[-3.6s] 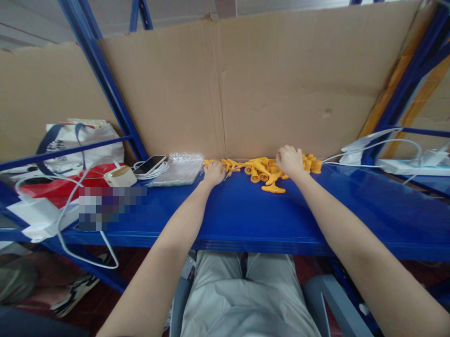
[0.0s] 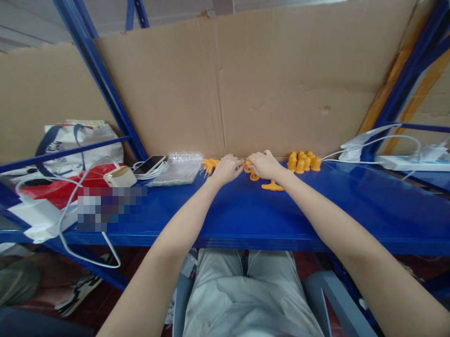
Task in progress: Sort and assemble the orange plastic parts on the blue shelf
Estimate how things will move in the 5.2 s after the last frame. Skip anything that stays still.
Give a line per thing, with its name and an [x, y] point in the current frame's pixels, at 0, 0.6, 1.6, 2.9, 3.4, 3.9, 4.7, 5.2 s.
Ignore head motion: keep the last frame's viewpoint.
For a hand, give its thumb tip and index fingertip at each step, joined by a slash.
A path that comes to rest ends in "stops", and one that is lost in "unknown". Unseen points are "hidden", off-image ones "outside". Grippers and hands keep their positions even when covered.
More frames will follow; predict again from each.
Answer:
orange bell-shaped cap: [248, 164] [248, 163] [249, 163] [266, 151] [311, 156] [307, 162] [302, 164] [301, 165]
orange T-handle corkscrew: [242, 165] [242, 164] [242, 165] [234, 164] [227, 164] stops
left hand: [243, 165]/[243, 168] [242, 165]/[243, 166] [243, 166]/[243, 167] [238, 164]/[238, 167] [232, 167]/[231, 169] [232, 167]/[232, 167] [232, 167]/[232, 168] [225, 165]/[228, 165]
right hand: [248, 165]/[248, 164] [249, 164]/[247, 161] [250, 163]/[248, 162] [267, 151]/[263, 149] [310, 155]/[314, 152] [307, 164]/[305, 162] [300, 158]/[299, 162] [301, 156]/[300, 161]

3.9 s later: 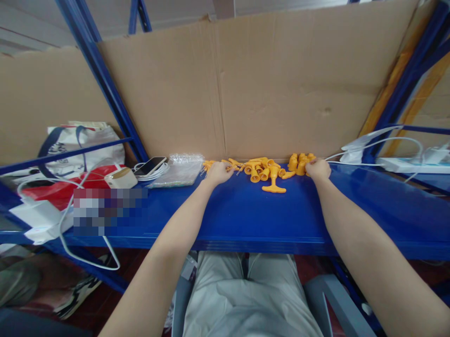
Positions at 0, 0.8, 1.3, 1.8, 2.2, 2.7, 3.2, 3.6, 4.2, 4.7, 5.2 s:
orange T-handle corkscrew: [274, 187] [274, 187] [274, 187] [274, 187] [274, 187] [274, 187] [274, 187] [274, 187] [263, 183] [246, 169] [246, 167]
orange bell-shaped cap: [274, 171] [274, 171] [274, 171] [274, 171] [274, 171] [274, 171] [274, 171] [274, 171] [271, 168] [254, 161] [252, 167]
left hand: [233, 169]/[232, 169] [233, 169]/[232, 170] [226, 166]/[229, 167] [226, 169]/[231, 166] [231, 173]/[230, 166] [229, 170]/[228, 172] [230, 171]/[229, 168] [229, 169]/[227, 166] [238, 163]/[241, 164] [247, 169]/[248, 170] [247, 170]/[247, 172]
right hand: [308, 166]/[306, 164] [301, 160]/[300, 164] [301, 158]/[301, 163] [302, 158]/[301, 163] [302, 156]/[303, 156] [304, 157]/[305, 155] [305, 156]/[305, 155] [289, 154]/[286, 152] [268, 158]/[273, 165] [256, 149]/[260, 155] [250, 171]/[249, 171]

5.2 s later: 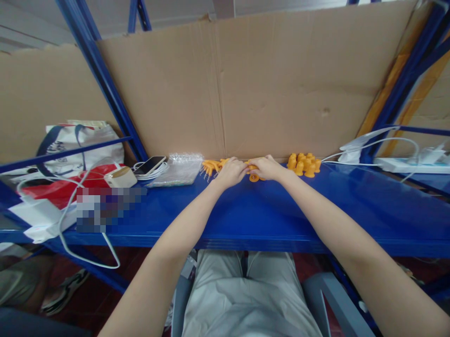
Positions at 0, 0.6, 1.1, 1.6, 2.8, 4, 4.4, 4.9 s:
orange T-handle corkscrew: [245, 167] [244, 167] [242, 166] [236, 169] [226, 162] hidden hidden hidden
orange bell-shaped cap: [252, 167] [250, 167] [249, 166] [247, 166] hidden hidden [318, 168] [318, 168]
left hand: [246, 169]/[246, 172] [244, 170]/[245, 173] [245, 167]/[242, 172] [245, 164]/[241, 171] [230, 161]/[231, 160] [233, 173]/[232, 166] [233, 173]/[235, 166] [233, 172]/[236, 172]

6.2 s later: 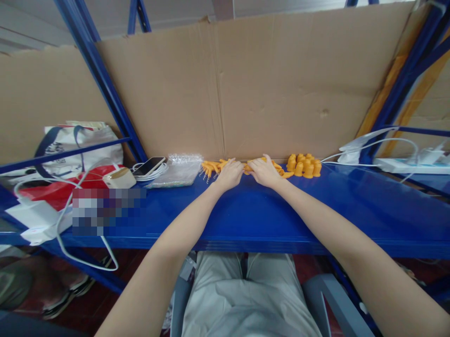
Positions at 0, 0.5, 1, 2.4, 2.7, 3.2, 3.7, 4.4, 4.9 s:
orange T-handle corkscrew: [243, 167] [244, 168] [242, 168] [229, 165] [229, 165] [231, 162] stops
orange bell-shaped cap: [249, 168] [250, 168] [250, 167] [291, 154] [286, 158] [282, 158] stops
orange corkscrew with cap: [286, 174] [286, 174] [286, 174] [286, 174] [286, 174] [286, 174] [286, 174] [282, 175] [277, 176]
left hand: [242, 170]/[243, 172] [242, 172]/[243, 173] [246, 168]/[246, 172] [231, 167]/[231, 168] [229, 166]/[232, 165] [228, 164]/[231, 161] [233, 169]/[234, 164] [235, 173]/[233, 167] [235, 173]/[233, 167]
right hand: [250, 170]/[246, 168] [248, 170]/[245, 168] [250, 166]/[247, 167] [289, 154]/[289, 152] [288, 157]/[287, 155] [285, 156]/[284, 155] [289, 155]/[287, 156] [283, 168]/[282, 167] [271, 168]/[270, 169]

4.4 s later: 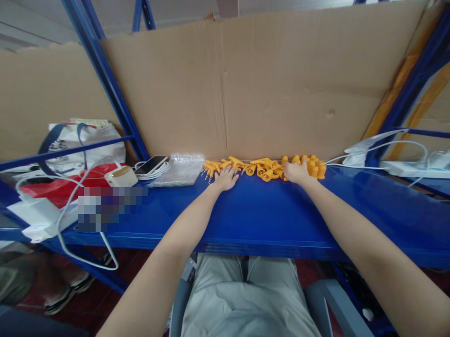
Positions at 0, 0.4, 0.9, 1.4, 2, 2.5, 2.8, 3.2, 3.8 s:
orange corkscrew with cap: [285, 177] [280, 178] [277, 171] [272, 155] [262, 158] [256, 167] stops
left hand: [237, 174]/[235, 167] [237, 174]/[236, 167] [238, 170]/[238, 165] [239, 165]/[243, 160] [249, 167]/[252, 162] [245, 168]/[249, 166] [247, 170]/[250, 168] [247, 170]/[249, 169] [247, 173]/[248, 173]
right hand: [286, 169]/[285, 168] [274, 169]/[273, 170] [267, 170]/[270, 169] [270, 161]/[271, 155] [249, 160]/[252, 159] [253, 167]/[253, 164] [254, 169]/[251, 167] [257, 166]/[253, 166] [254, 170]/[253, 168]

